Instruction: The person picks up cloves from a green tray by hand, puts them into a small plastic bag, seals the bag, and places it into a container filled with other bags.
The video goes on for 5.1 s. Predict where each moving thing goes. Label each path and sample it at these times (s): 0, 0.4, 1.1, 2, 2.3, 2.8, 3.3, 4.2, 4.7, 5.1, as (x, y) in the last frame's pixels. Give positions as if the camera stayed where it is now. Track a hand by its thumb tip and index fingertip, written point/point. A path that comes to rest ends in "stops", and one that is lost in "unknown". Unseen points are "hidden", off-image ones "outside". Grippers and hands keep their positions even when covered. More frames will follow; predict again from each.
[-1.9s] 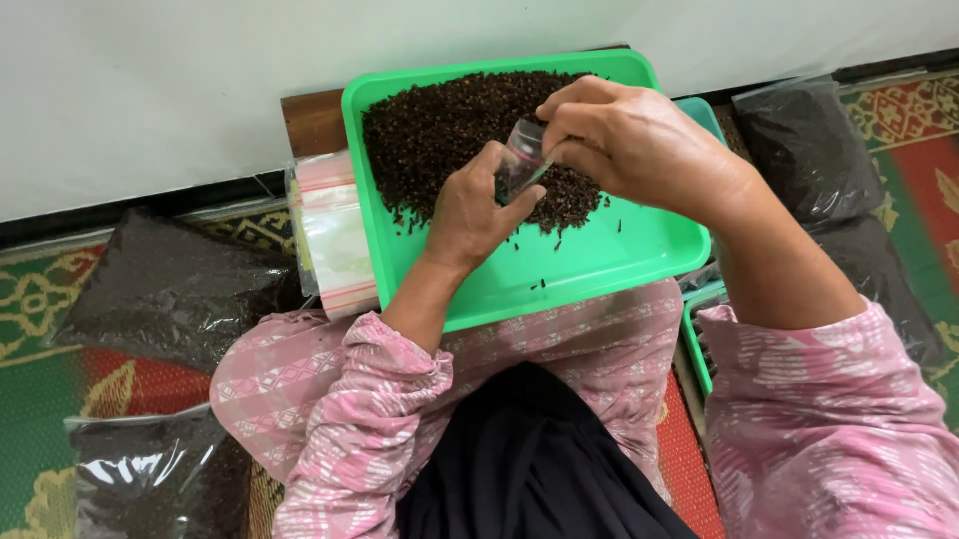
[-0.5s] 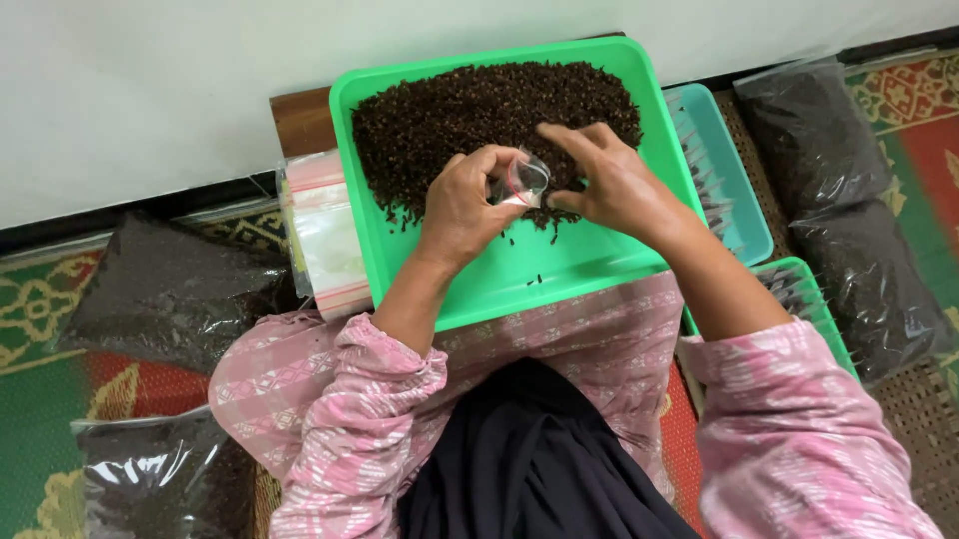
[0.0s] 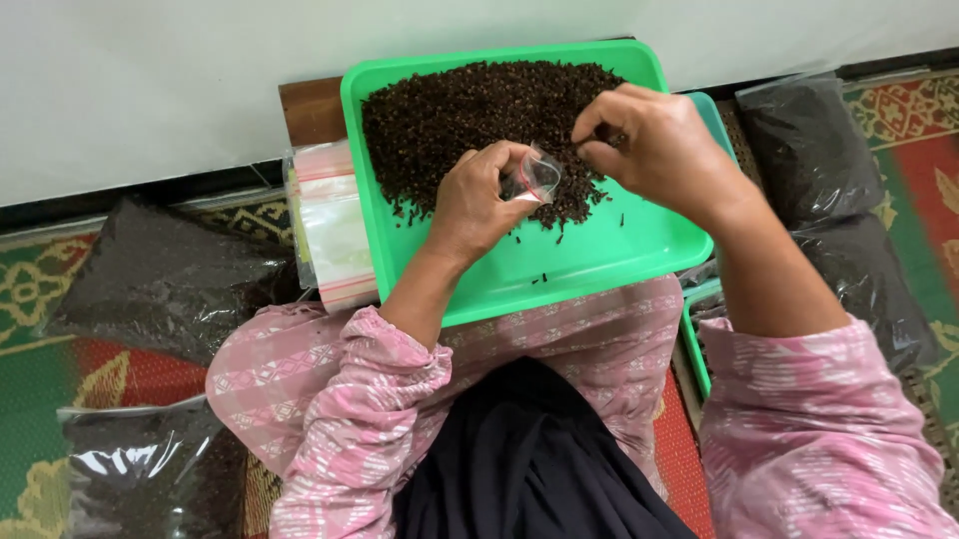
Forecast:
right hand: (593, 155)/(587, 136) (570, 161)/(553, 142) (574, 223)/(582, 142) (582, 163)/(576, 140) (560, 186)/(543, 163) (607, 199)/(594, 139) (533, 210)/(532, 136) (547, 175)/(526, 148) (568, 218)/(563, 144) (565, 173)/(561, 164)

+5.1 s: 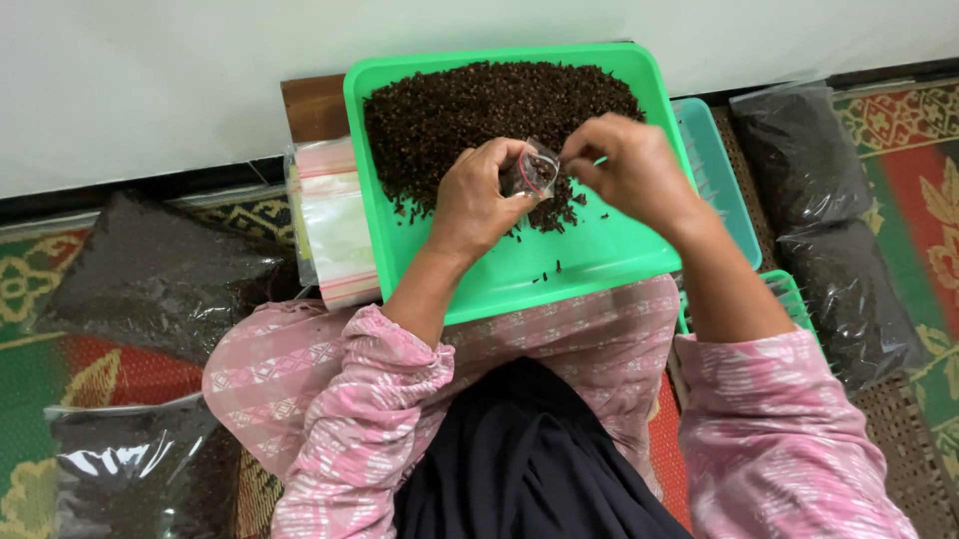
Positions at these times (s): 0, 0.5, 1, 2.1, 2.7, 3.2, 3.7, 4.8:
small clear zip bag with cloves: (530, 172) (522, 166) (553, 166) (552, 170) (554, 172) (532, 145) (531, 149) (535, 155)
left hand: (536, 198)/(533, 153) (539, 192)/(526, 158) (558, 198)/(557, 158) (555, 221)/(565, 182) (557, 212)/(566, 174) (554, 178)/(539, 140) (549, 172)/(534, 143) (549, 180)/(532, 144)
right hand: (571, 169)/(568, 160) (547, 193)/(546, 168) (586, 159)/(590, 153) (601, 198)/(577, 169) (593, 174)/(590, 169) (607, 226)/(605, 162) (564, 210)/(560, 165) (599, 111)/(599, 101)

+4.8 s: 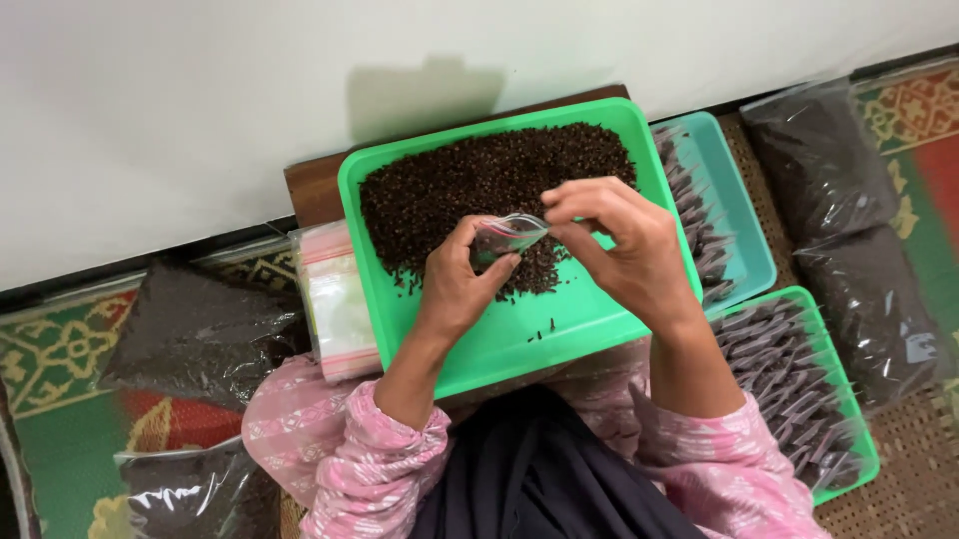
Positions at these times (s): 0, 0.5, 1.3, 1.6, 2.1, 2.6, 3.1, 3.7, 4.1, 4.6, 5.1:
small clear zip bag with cloves: (506, 238) (503, 243) (492, 245) (490, 250) (488, 252) (494, 248) (488, 260) (483, 256) (480, 252) stops
left hand: (522, 262)/(503, 228) (512, 267)/(499, 237) (508, 271)/(492, 226) (521, 271)/(494, 231) (516, 280)/(471, 222) (499, 273)/(493, 245) (497, 272)/(494, 241) (509, 280)/(495, 230) (528, 273)/(458, 199) (503, 262)/(484, 223) (499, 256)/(483, 232)
right hand: (553, 221)/(550, 217) (539, 210)/(509, 203) (531, 276)/(532, 234) (511, 276)/(531, 273) (518, 276)/(522, 268) (559, 243)/(553, 229) (510, 257)/(497, 245) (513, 265)/(512, 259) (494, 258)/(504, 261) (479, 273)/(489, 264) (524, 278)/(509, 227)

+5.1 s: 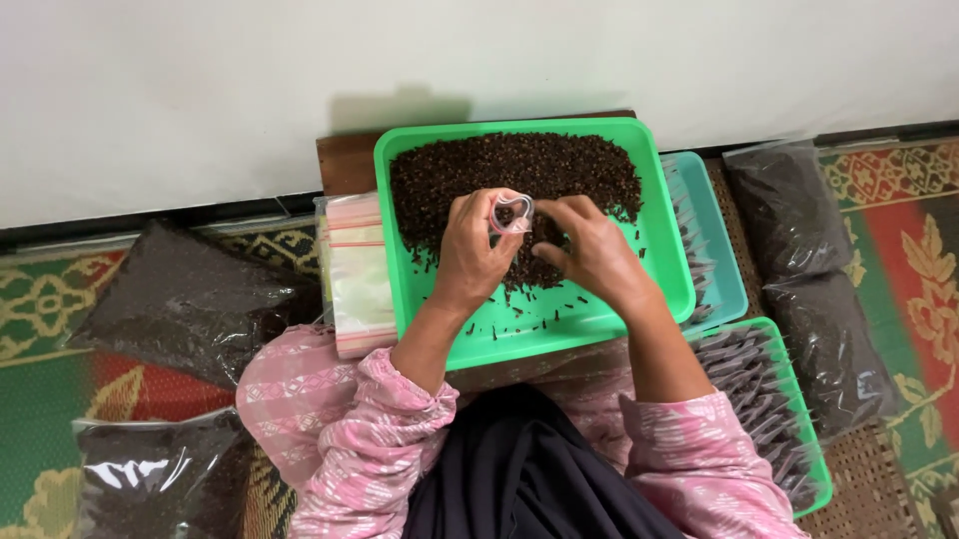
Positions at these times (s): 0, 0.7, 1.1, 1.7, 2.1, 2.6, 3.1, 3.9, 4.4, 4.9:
small clear zip bag with cloves: (509, 216) (512, 218) (509, 216) (510, 213) (511, 215) (503, 217) (532, 207) (543, 219) (536, 223) (536, 215)
left hand: (528, 226)/(516, 202) (529, 228)/(520, 202) (525, 225)/(515, 199) (529, 219)/(517, 192) (527, 220)/(517, 193) (523, 220)/(512, 193) (548, 245)/(540, 198) (552, 261)/(550, 229) (553, 267)/(552, 230) (551, 245)/(544, 221)
right hand: (542, 255)/(536, 205) (534, 212)/(532, 200) (545, 219)/(537, 206) (548, 275)/(554, 212) (565, 217)/(554, 202) (518, 236)/(514, 214) (559, 196)/(556, 194) (586, 226)/(585, 218) (556, 248)/(543, 226) (580, 217)/(579, 204)

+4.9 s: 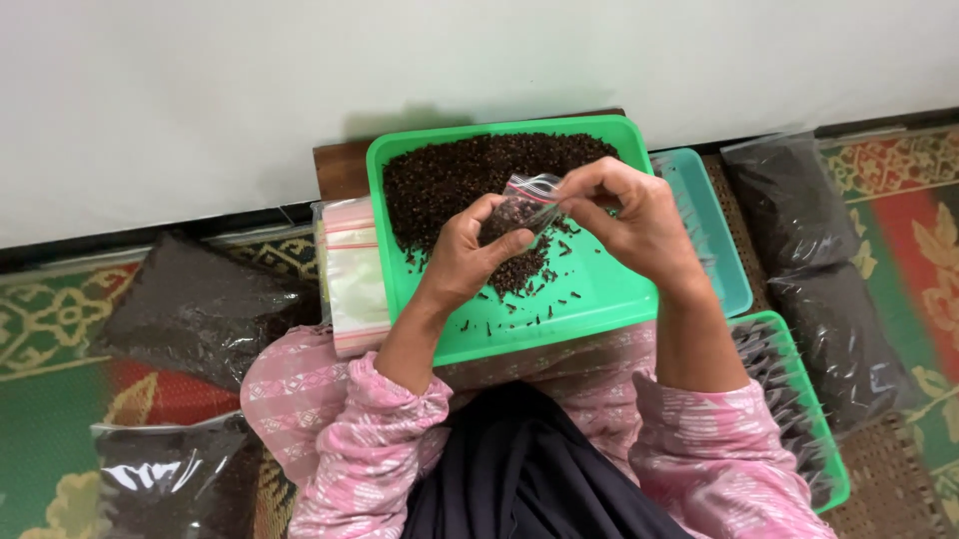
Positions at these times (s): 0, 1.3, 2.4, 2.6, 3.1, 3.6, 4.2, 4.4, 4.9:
small clear zip bag with cloves: (521, 210) (746, 209) (678, 155) (671, 153) (661, 160) (661, 139) hidden hidden hidden
left hand: (536, 237)/(529, 215) (533, 258)/(535, 241) (463, 353)/(463, 338) (457, 356)/(457, 352) (465, 366)/(463, 357) (506, 276)/(521, 254) (508, 253)/(522, 228) (348, 227)/(289, 214) (332, 234)/(323, 247)
right hand: (563, 209)/(562, 196) (782, 217)/(788, 218) (694, 147)/(690, 152) (680, 151)/(684, 146) (678, 149)/(678, 154) (694, 138)/(701, 125) (604, 216)/(599, 201) (598, 217)/(590, 203) (596, 221)/(588, 206)

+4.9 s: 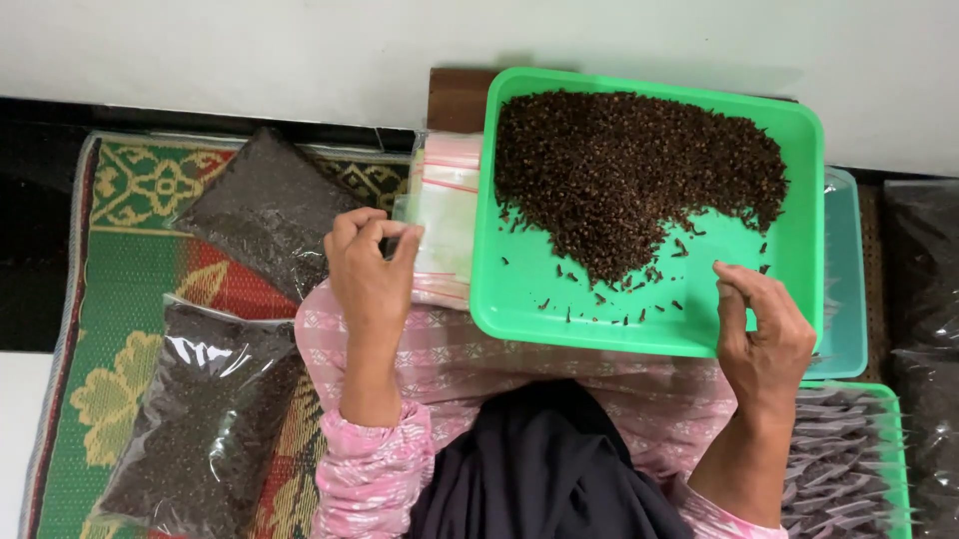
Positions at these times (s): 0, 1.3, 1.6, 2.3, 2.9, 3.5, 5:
small empty clear zip bag: (408, 219) (652, 248) (647, 270) (651, 273) (641, 276) (645, 274) (686, 237)
left hand: (420, 230)/(408, 242) (646, 259)/(626, 208) (662, 277)/(665, 268) (654, 266)/(655, 269) (668, 290)/(619, 291) (679, 290)/(645, 276) (634, 260)/(637, 255)
right hand: (727, 288)/(724, 269) (690, 281)/(666, 277) (677, 278)/(659, 277) (671, 274)/(677, 235) (674, 277)/(680, 245) (681, 272)/(683, 271) (708, 260)/(708, 269)

